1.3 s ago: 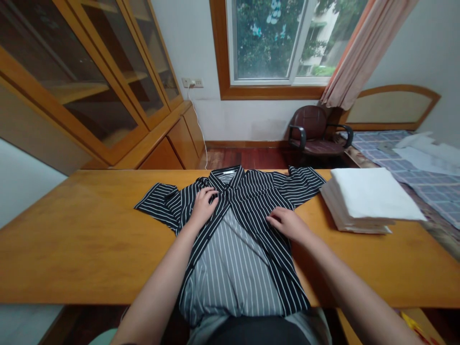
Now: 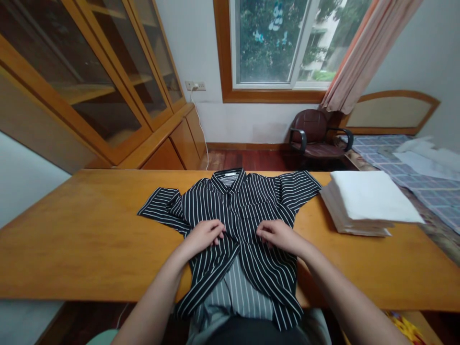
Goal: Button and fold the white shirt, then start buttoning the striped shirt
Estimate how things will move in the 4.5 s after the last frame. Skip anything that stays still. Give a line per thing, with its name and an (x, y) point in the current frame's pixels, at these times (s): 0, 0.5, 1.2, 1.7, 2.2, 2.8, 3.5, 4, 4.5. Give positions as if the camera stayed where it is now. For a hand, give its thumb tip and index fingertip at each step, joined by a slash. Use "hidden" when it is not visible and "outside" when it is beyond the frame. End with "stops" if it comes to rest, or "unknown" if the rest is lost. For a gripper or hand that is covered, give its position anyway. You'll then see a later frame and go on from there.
left hand: (225, 226)/(224, 234) (199, 216)/(196, 205) (205, 217)/(207, 211) (232, 235)/(238, 235) (230, 213)/(232, 212) stops
right hand: (258, 233)/(259, 238) (258, 220)/(255, 206) (257, 211)/(254, 200) (258, 211)/(255, 200) (258, 210)/(255, 203) (233, 217)/(238, 213) (239, 215)/(238, 213) stops

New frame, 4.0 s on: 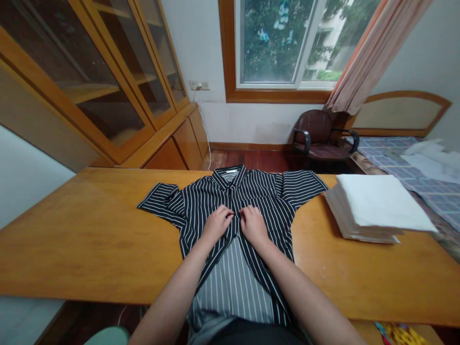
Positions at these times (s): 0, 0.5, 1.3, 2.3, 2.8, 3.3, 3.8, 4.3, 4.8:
right hand: (244, 216)/(240, 215) (241, 218)/(240, 216) (238, 219)/(240, 217) (243, 215)/(241, 217) (248, 207)/(246, 210) (244, 209)/(242, 211) stops

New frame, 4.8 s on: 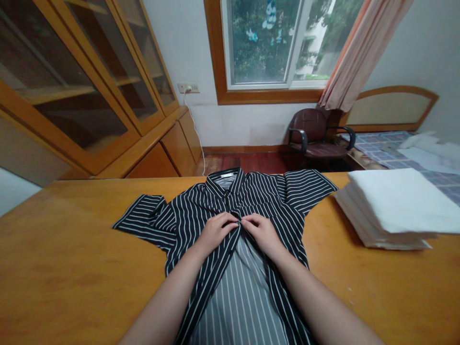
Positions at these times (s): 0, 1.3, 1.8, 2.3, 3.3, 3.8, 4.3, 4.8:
right hand: (243, 221)/(240, 222) (243, 221)/(240, 221) (244, 219)/(241, 220) (244, 219)/(242, 219) (241, 232)/(237, 226) (246, 221)/(242, 225) stops

